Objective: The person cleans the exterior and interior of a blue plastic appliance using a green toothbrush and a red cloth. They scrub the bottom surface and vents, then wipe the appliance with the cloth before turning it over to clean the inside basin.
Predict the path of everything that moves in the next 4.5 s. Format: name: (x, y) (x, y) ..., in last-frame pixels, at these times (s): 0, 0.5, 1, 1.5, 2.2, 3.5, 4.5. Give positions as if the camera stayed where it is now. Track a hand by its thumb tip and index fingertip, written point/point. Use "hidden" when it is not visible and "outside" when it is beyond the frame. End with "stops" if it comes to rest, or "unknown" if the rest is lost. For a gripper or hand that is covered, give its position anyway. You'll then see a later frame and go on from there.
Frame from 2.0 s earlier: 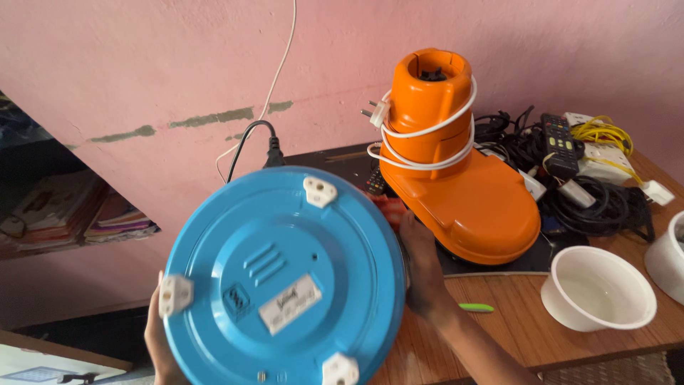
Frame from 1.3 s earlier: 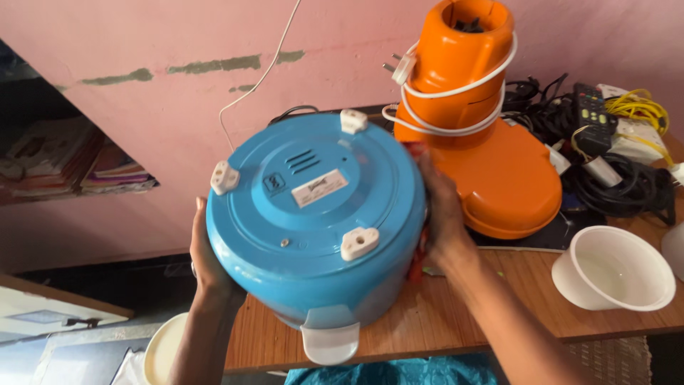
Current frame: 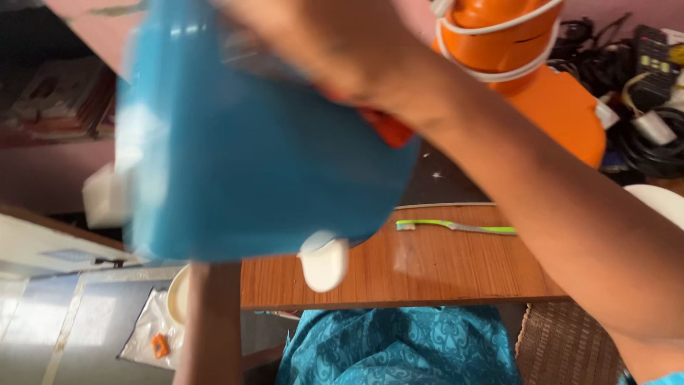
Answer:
blue plastic cooker: (262, 144) (184, 195) (267, 70) (356, 81) (346, 158) (329, 179) (329, 179)
red patterned cloth: (379, 123) (358, 46) (395, 179) (428, 136) (474, 77) (278, 97) (335, 101)
left hand: (182, 159)/(218, 137) (169, 124)/(219, 108) outside outside (197, 117)/(236, 82) (267, 152)/(237, 105) (255, 153)/(240, 108)
right hand: outside outside (435, 37)/(389, 27) (437, 93)/(397, 85) (475, 97)/(434, 84) (289, 84)/(276, 49) (262, 127)/(263, 100)

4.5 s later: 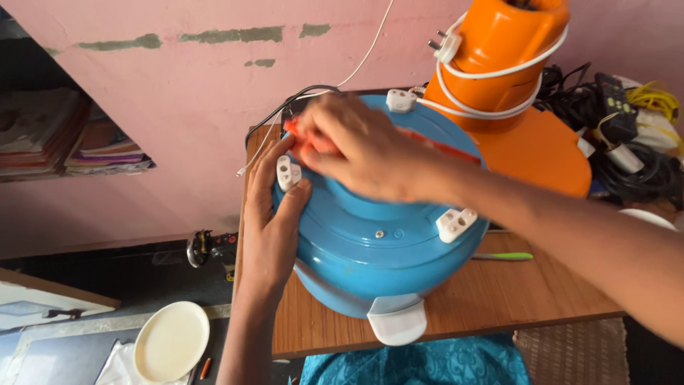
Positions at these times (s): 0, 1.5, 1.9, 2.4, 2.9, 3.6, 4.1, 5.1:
red patterned cloth: (411, 139) (450, 229) (629, 254) (589, 255) (589, 275) stops
green toothbrush: (486, 256) (486, 256) (486, 256) (486, 256) (486, 256) (486, 256) (494, 269) (483, 308)
left hand: (304, 185)/(287, 139) (306, 181)/(299, 162) (294, 165)/(277, 132) (392, 320)/(373, 266) (382, 325)/(363, 277) (445, 338)/(451, 287) (413, 328)/(434, 281) (392, 315)/(410, 273)
right hand: (310, 158)/(307, 131) (340, 269)/(337, 274) (569, 172)/(562, 175) (544, 252)/(571, 229) (483, 282)/(486, 276) (548, 257)/(534, 242) (509, 273)/(506, 258) (480, 310)/(481, 297)

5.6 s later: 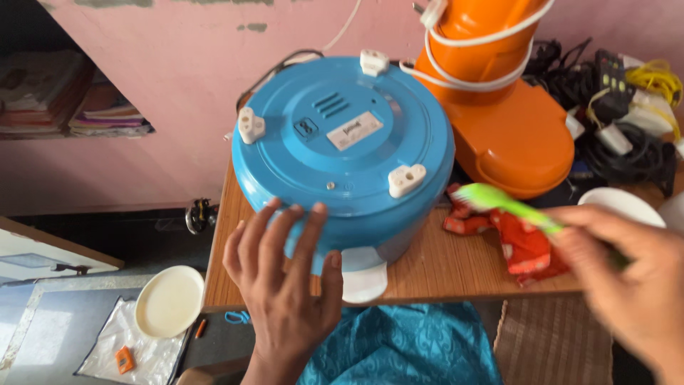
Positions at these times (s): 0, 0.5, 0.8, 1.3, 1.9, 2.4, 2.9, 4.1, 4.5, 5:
green toothbrush: (547, 225) (423, 252) (383, 270) (408, 237) (435, 225) (429, 231) (680, 217) (460, 228) (460, 215) (534, 198)
left hand: (334, 249)/(319, 205) (353, 263)/(291, 185) (345, 257)/(292, 185) (349, 261)/(293, 182) (345, 259)/(291, 182) (343, 258)/(290, 182) (341, 227)/(296, 188) (332, 154)/(337, 140) (321, 156)/(338, 134) (319, 157)/(340, 130)
right hand: (555, 229)/(533, 211) (452, 260)/(447, 234) (407, 276)/(403, 257) (436, 254)/(429, 234) (461, 235)/(452, 215) (437, 241)/(437, 227) (657, 222)/(676, 223) (459, 248)/(463, 228) (457, 233)/(461, 224) (524, 231)/(522, 221)

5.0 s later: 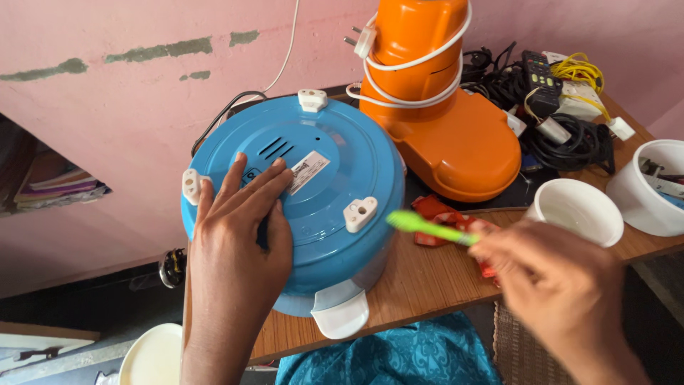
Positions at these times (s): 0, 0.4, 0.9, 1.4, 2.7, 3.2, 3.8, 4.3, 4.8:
green toothbrush: (465, 237) (461, 236) (440, 219) (436, 220) (403, 160) (377, 204) (310, 289) (307, 298) (343, 301)
left hand: (271, 207)/(290, 177) (270, 209)/(291, 178) (270, 210)/(287, 174) (267, 211)/(286, 179) (273, 210)/(288, 178) (192, 238)/(191, 202) (220, 260)/(202, 227) (221, 259)/(203, 224) (215, 262)/(207, 224)
right hand: (481, 248)/(478, 240) (469, 245)/(469, 236) (451, 230)/(452, 221) (450, 215)/(449, 212) (412, 164)/(419, 164) (396, 211)/(397, 200) (337, 295)/(331, 277) (335, 300)/(324, 288) (361, 305)/(354, 286)

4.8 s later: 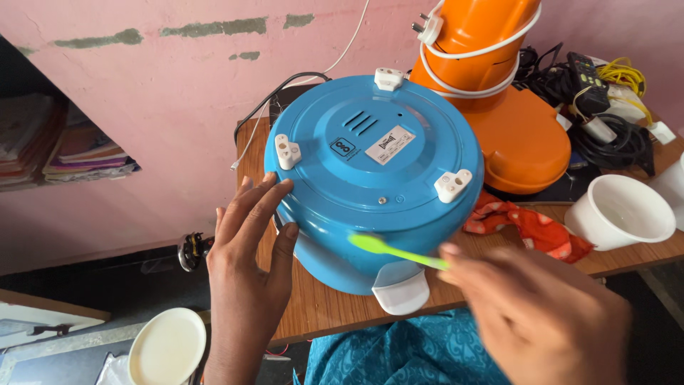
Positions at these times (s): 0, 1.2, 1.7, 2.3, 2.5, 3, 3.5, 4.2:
green toothbrush: (436, 263) (415, 268) (418, 262) (353, 223) (351, 215) (341, 207) (335, 187) (387, 192)
left hand: (292, 224)/(288, 185) (270, 226)/(289, 186) (267, 228)/(288, 188) (355, 292)/(281, 234) (355, 298)/(282, 238) (356, 304)/(281, 242) (355, 302)/(283, 241) (352, 300)/(279, 238)
right hand: (454, 268)/(450, 247) (437, 276)/(434, 261) (432, 273)/(429, 256) (374, 233)/(365, 219) (384, 224)/(382, 221) (363, 212)/(368, 210) (351, 192)/(358, 192) (401, 207)/(406, 203)

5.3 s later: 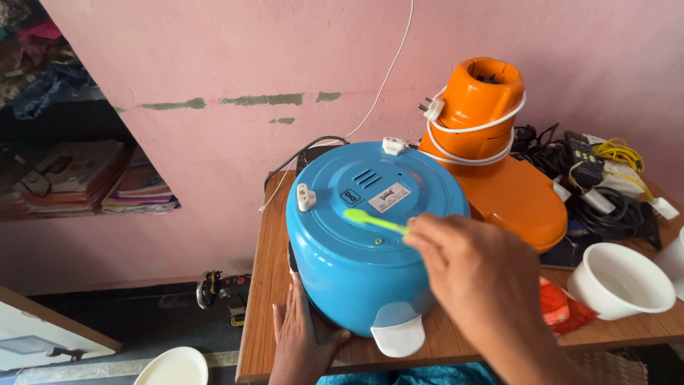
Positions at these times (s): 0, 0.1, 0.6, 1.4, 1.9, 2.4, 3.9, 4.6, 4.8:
green toothbrush: (404, 229) (373, 251) (367, 218) (329, 208) (370, 239) (399, 294) (381, 310) (483, 289) (407, 307)
right hand: (406, 246)/(413, 242) (392, 255)/(398, 252) (376, 231)/(382, 233) (333, 207)/(346, 208) (385, 244)/(384, 238) (420, 309)/(414, 292) (403, 318)/(400, 308) (486, 302)/(488, 285) (424, 321)/(424, 305)

